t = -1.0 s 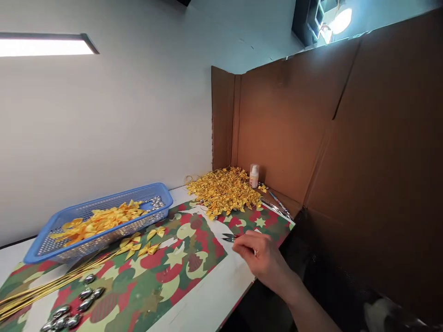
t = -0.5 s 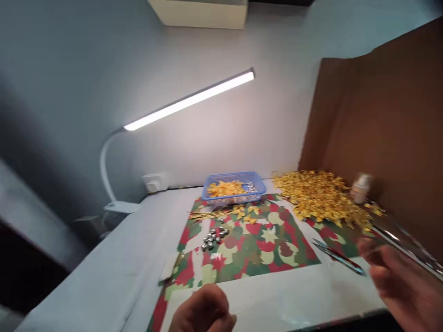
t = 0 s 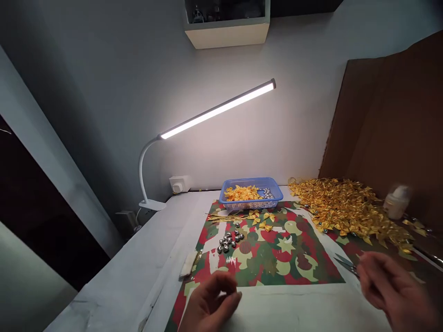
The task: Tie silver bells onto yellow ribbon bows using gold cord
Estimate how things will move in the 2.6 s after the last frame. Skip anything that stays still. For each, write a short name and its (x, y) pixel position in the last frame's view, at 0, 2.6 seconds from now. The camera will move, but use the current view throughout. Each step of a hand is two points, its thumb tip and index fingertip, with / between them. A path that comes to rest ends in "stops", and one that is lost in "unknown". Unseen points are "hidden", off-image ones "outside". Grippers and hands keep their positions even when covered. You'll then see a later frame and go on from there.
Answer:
left hand: (240, 280)/(236, 281) (272, 301)/(274, 293)
right hand: (359, 259)/(364, 271) (279, 304)/outside

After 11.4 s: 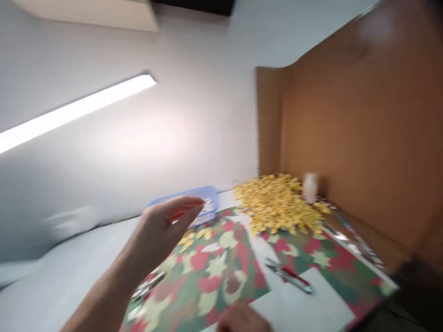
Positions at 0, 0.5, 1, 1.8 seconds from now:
left hand: (202, 210)/(205, 208) outside/(121, 322) outside outside

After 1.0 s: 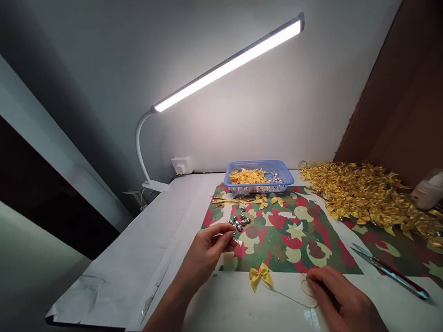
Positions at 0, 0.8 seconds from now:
thin gold cord: (299, 301) (277, 282)
small silver bell: (235, 236) (269, 270)
left hand: (238, 230)/(238, 234) (274, 267)/(267, 267)
right hand: (314, 280)/(308, 283) (284, 288)/(285, 301)

